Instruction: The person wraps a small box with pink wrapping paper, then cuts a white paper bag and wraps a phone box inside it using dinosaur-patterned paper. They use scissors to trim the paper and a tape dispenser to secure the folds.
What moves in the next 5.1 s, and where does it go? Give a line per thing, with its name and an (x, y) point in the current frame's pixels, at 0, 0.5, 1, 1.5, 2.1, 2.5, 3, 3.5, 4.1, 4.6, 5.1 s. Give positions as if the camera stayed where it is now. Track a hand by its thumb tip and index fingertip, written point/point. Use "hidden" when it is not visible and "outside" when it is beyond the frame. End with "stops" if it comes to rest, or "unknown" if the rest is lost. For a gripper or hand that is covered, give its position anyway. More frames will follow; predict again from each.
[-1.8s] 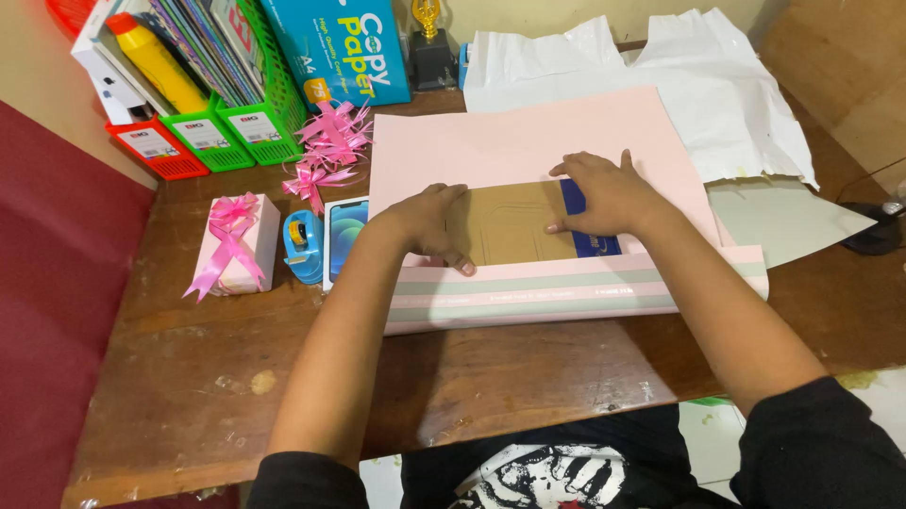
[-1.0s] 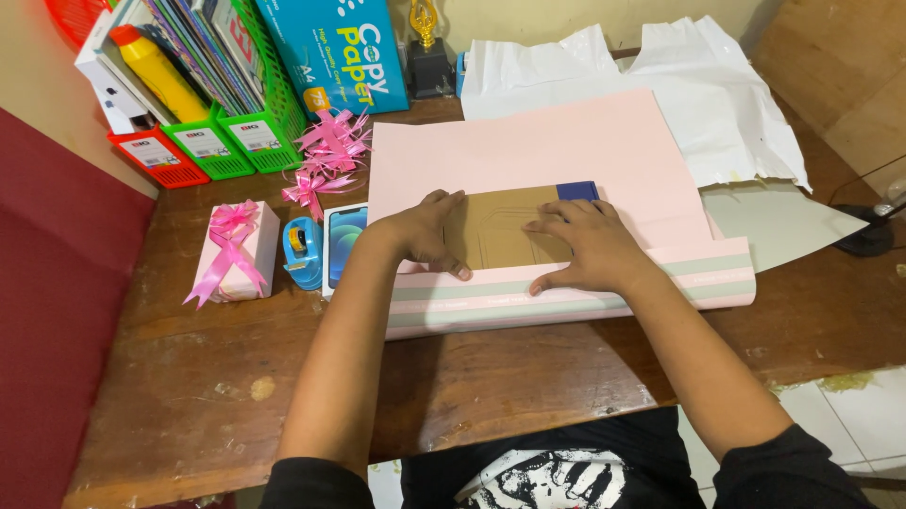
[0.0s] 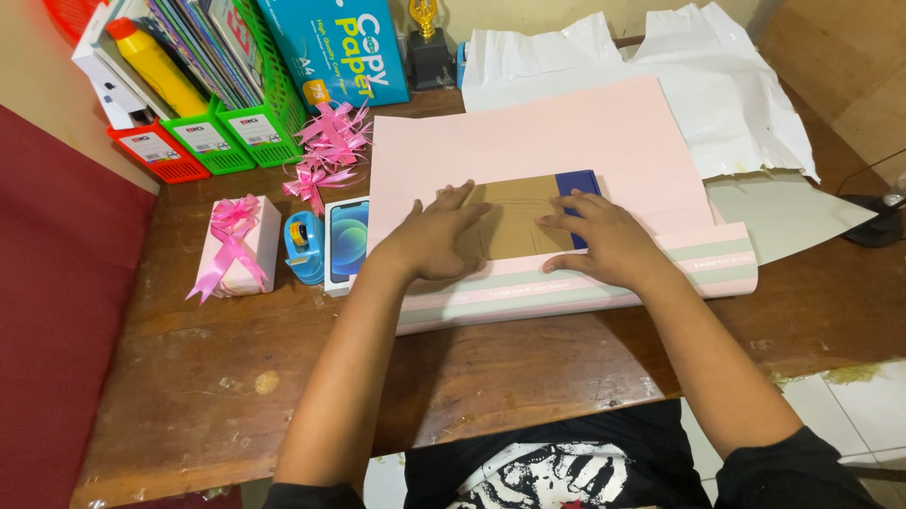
left hand: (482, 273)/(491, 203) (504, 283)/(493, 224) (501, 280)/(494, 224) (500, 280)/(492, 224) (498, 282)/(493, 226) (500, 277)/(495, 225) (500, 278)/(496, 229) (503, 293)/(494, 230) (508, 296)/(437, 198) (504, 299)/(446, 198) (502, 300)/(451, 211)
right hand: (546, 271)/(543, 223) (548, 265)/(545, 227) (567, 278)/(557, 231) (621, 267)/(630, 248) (590, 224)/(591, 209) (534, 269)/(524, 224) (534, 273)/(526, 229) (541, 282)/(539, 231) (578, 280)/(612, 169) (581, 282)/(601, 179) (566, 279)/(568, 203)

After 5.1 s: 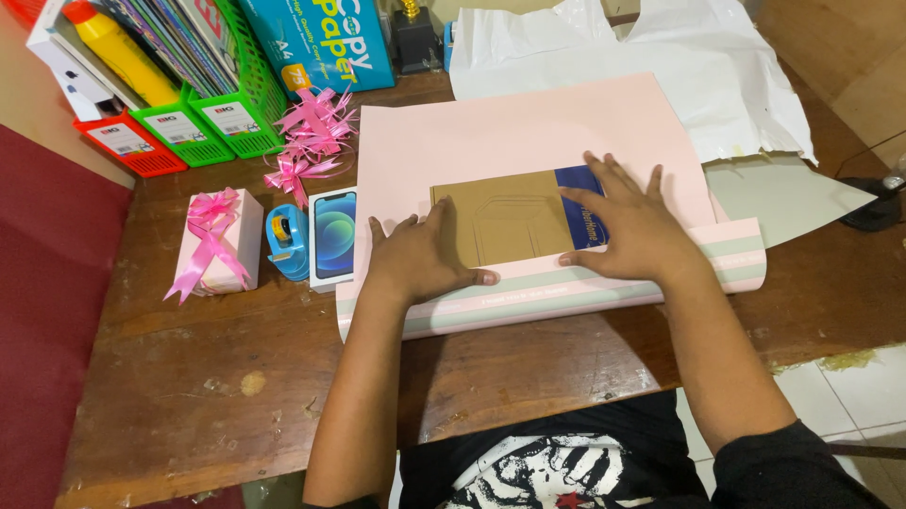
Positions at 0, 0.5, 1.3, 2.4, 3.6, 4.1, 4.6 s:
left hand: (497, 292)/(443, 200) (496, 285)/(445, 201) (529, 274)/(508, 221) (526, 276)/(509, 224) (514, 278)/(499, 225) stops
right hand: (561, 270)/(564, 192) (516, 275)/(510, 225) (535, 259)/(529, 213) (532, 264)/(524, 222) (538, 260)/(528, 221) (527, 276)/(521, 235) (556, 277)/(555, 215)

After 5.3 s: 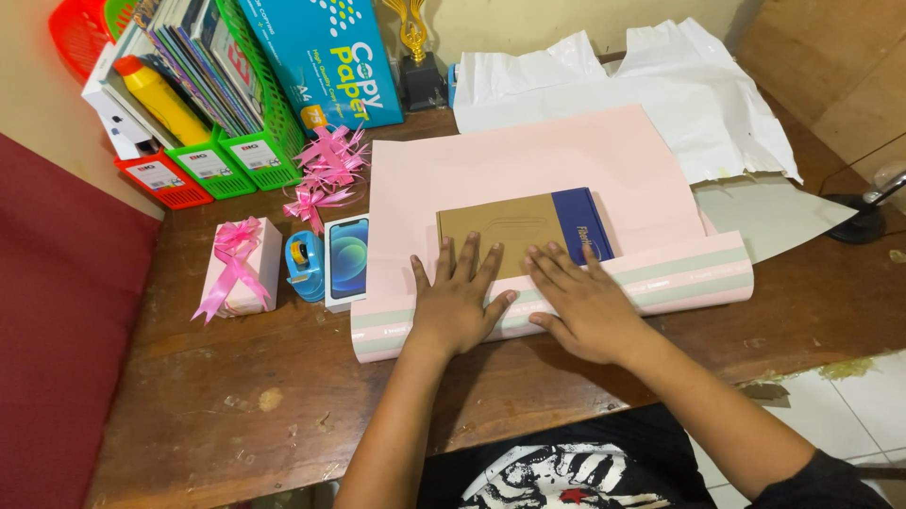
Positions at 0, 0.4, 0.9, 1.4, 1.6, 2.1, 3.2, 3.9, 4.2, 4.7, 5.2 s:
left hand: (514, 294)/(496, 245) (513, 293)/(496, 244) (512, 296)/(498, 244) (511, 291)/(496, 244) (511, 292)/(496, 243) (509, 293)/(492, 251) (482, 287)/(477, 281) (323, 261)/(321, 264) (253, 280)/(253, 278) (252, 272)/(256, 272) (262, 264)/(266, 272)
right hand: (532, 317)/(529, 259) (586, 299)/(606, 235) (510, 299)/(520, 239) (554, 288)/(559, 236) (570, 286)/(596, 223) (567, 293)/(590, 230) (513, 299)/(521, 274) (434, 276)/(439, 256) (361, 285)/(365, 266) (294, 270)/(274, 249) (287, 265)/(272, 252)

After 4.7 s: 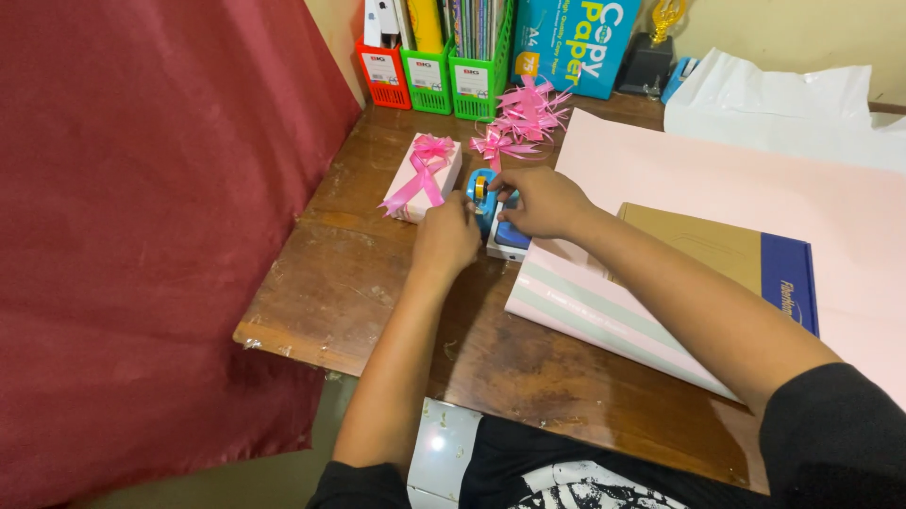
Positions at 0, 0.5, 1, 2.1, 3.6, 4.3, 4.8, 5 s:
left hand: (470, 203)/(468, 204) (476, 200)/(471, 208) (480, 198)/(476, 216) (473, 230)/(465, 244) (473, 241)/(465, 247) (475, 244)/(464, 249) stops
right hand: (503, 218)/(495, 191) (493, 210)/(485, 193) (494, 211)/(478, 194) (487, 224)/(475, 203) (476, 227)/(475, 206) stops

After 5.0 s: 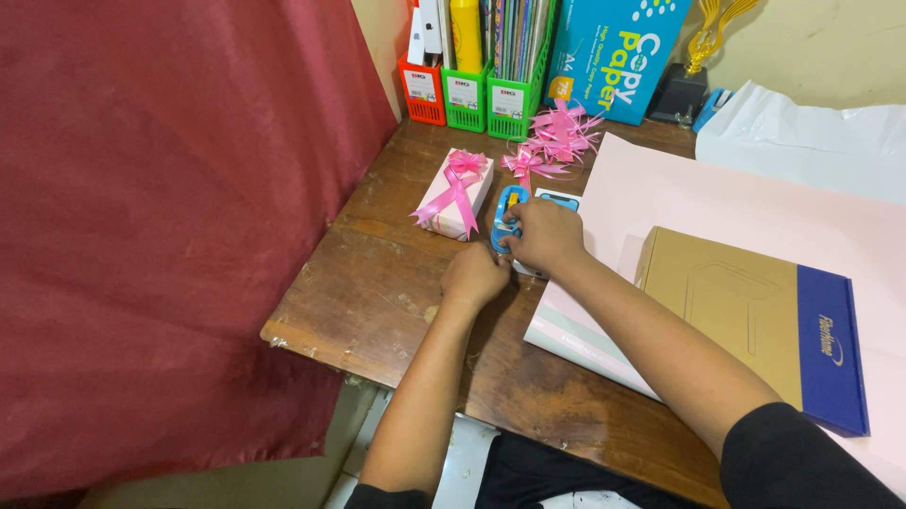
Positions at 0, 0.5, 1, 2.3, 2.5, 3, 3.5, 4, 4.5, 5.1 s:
pink wrapping paper sheet with striped side: (759, 294) (759, 294) (775, 310) (793, 318) (786, 319) (785, 314) (784, 313) (789, 314) (793, 313) (796, 318)
piece of clear tape: (501, 250) (504, 242) (580, 214) (756, 314) (761, 318) (758, 317) (756, 314) (758, 316) (756, 321) (753, 322)
left hand: (504, 263)/(494, 262) (513, 270)/(501, 280) (596, 309)/(589, 239) (737, 363)/(731, 311) (731, 356)/(723, 303) (715, 343)/(707, 296) (716, 343)/(708, 297) (721, 312)/(705, 295) (722, 336)/(703, 305) (723, 337)/(706, 306)
right hand: (506, 246)/(507, 224) (520, 238)/(516, 215) (578, 196)/(574, 183) (782, 326)/(768, 344) (791, 398)/(793, 371) (789, 371)/(793, 372) (779, 384)/(799, 381) (778, 382)/(802, 383) (778, 384)/(800, 382) (791, 352)/(799, 375)

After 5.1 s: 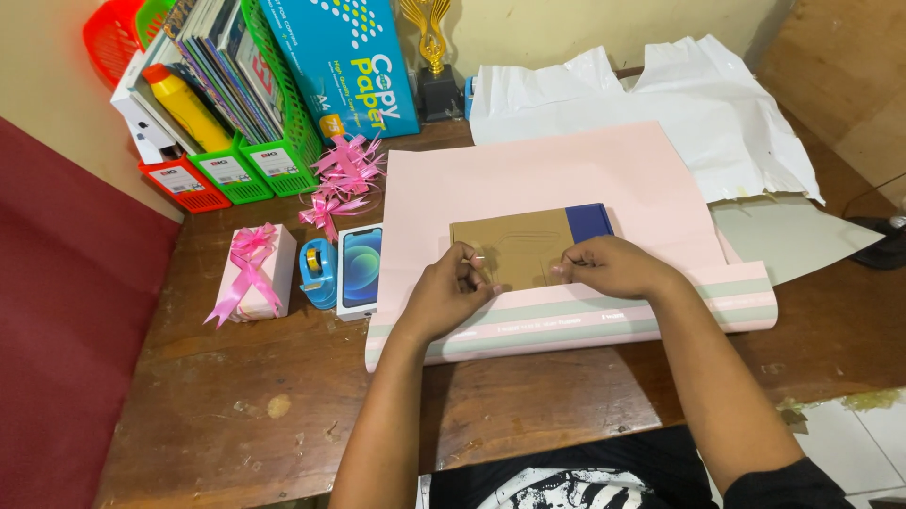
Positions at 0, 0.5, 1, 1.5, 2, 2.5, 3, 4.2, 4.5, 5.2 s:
pink wrapping paper sheet with striped side: (551, 243) (552, 244) (550, 246) (557, 278) (557, 278) (557, 278) (556, 282) (551, 271) (551, 271) (548, 284)
piece of clear tape: (518, 264) (520, 267) (519, 274) (468, 334) hidden hidden hidden hidden hidden hidden
left hand: (498, 289)/(477, 270) (488, 277)/(476, 271) (486, 303)/(479, 283) (455, 347)/(459, 331) (477, 291)/(438, 266) (479, 288)/(437, 263) (480, 290)/(436, 265) (452, 298)/(448, 308) (456, 297)/(438, 301) (449, 283)/(441, 267)
right hand: (555, 273)/(571, 287) (562, 273)/(559, 275) (581, 284)/(564, 278) (686, 353)/(653, 340) (607, 246)/(631, 256) (619, 234)/(644, 223) (678, 208)/(714, 201) (472, 323)/(468, 297) (477, 323)/(470, 295) (695, 202)/(736, 181)

